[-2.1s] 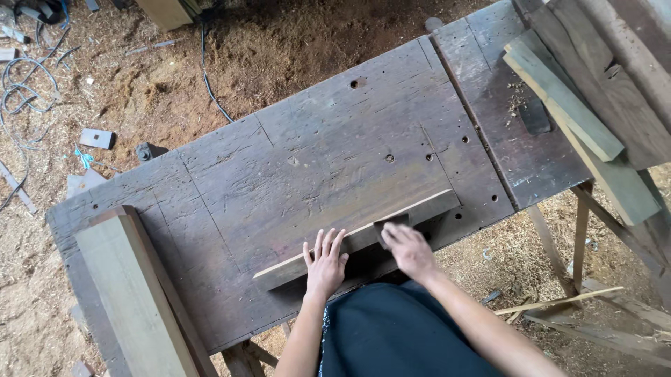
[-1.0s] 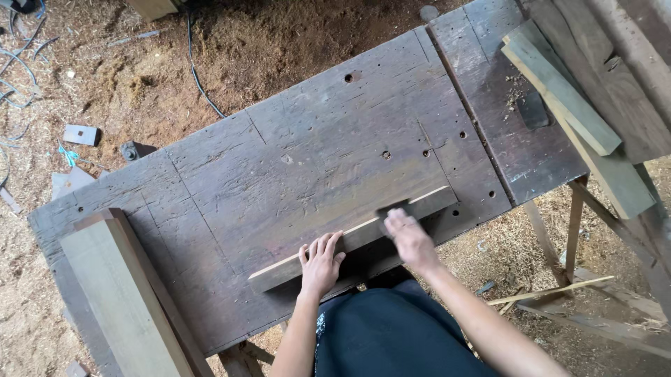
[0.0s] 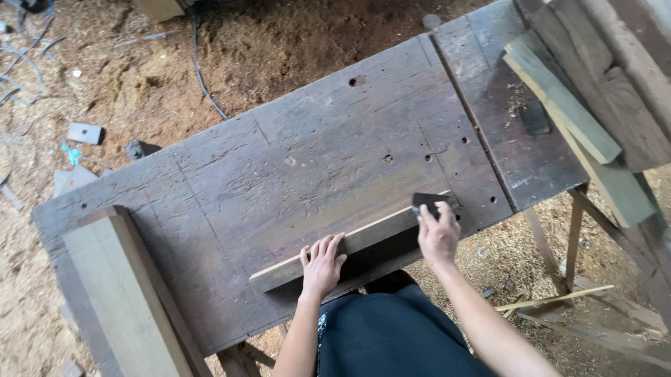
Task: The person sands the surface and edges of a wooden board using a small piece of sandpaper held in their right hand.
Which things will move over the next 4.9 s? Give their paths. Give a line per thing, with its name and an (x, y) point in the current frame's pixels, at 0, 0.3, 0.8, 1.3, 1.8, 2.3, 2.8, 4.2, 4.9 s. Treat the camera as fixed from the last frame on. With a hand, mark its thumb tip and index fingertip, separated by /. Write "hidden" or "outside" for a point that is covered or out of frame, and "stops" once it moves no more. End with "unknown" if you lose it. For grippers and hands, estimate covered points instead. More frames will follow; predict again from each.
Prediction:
small dark piece of sandpaper: (430, 203) (400, 215) (429, 201) (400, 208) (367, 230) (393, 217) (428, 201) (403, 214) (389, 221)
right hand: (417, 216)/(417, 207) (402, 224)/(402, 219) (416, 206)/(414, 200) (393, 222)/(389, 219) (379, 240)/(375, 234) (400, 230)/(392, 227) (421, 210)/(419, 203) (402, 225)/(401, 227) (388, 235)/(381, 232)

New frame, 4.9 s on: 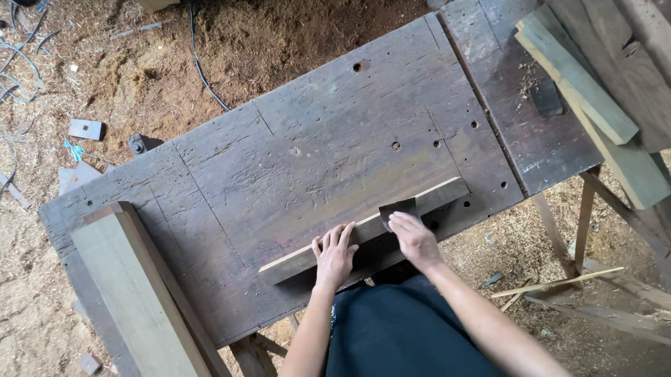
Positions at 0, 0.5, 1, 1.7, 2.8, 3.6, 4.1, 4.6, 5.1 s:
small dark piece of sandpaper: (398, 213) (412, 197) (427, 196) (422, 200) (400, 204) (404, 203) (452, 186) (417, 195) (398, 215)
right hand: (397, 227)/(391, 224) (408, 212)/(406, 211) (420, 208)/(418, 206) (417, 214)/(411, 202) (405, 220)/(391, 209) (411, 221)/(393, 211) (443, 197)/(437, 184) (411, 207)/(401, 200) (402, 231)/(389, 217)

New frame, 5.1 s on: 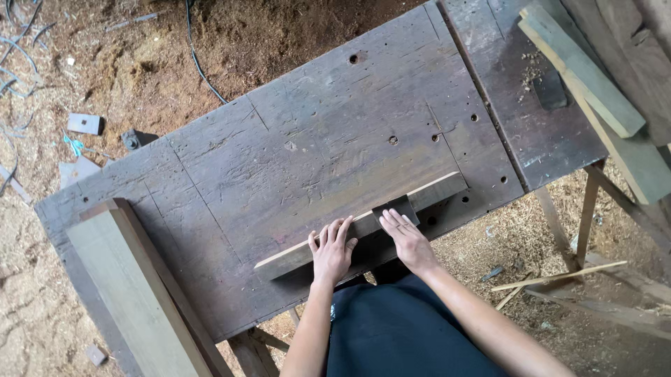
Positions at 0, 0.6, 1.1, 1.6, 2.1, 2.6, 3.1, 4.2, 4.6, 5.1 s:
small dark piece of sandpaper: (394, 212) (448, 192) (417, 208) (398, 217) (407, 212) (436, 187) (441, 183) (386, 214) (398, 210) (409, 199)
left hand: (355, 241)/(348, 218) (356, 242)/(349, 219) (356, 242)/(349, 218) (355, 242)/(348, 219) (354, 242)/(348, 218) (355, 242)/(349, 219) (356, 241)/(350, 219) (364, 238)/(354, 216) (369, 232)/(356, 215) (374, 251)/(353, 215)
right hand: (399, 227)/(386, 214) (431, 203)/(426, 189) (400, 215)/(395, 208) (389, 233)/(384, 221) (402, 225)/(397, 218) (420, 200)/(416, 202) (429, 189)/(426, 190) (389, 231)/(385, 221) (402, 223)/(395, 215) (413, 216)/(405, 212)

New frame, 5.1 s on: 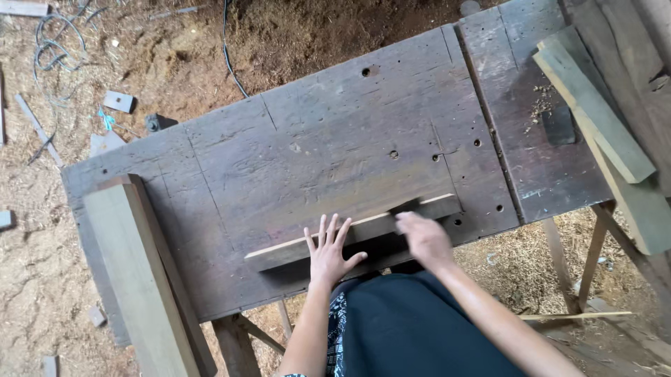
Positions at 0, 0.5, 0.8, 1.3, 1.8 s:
small dark piece of sandpaper: (405, 210) (435, 205) (394, 206) (419, 202) (394, 216)
left hand: (363, 257)/(348, 219) (346, 243)/(342, 219) stops
right hand: (406, 228)/(399, 223) (419, 213)/(417, 208) (398, 223)/(394, 216) (408, 218)/(405, 210) (392, 227)/(391, 222)

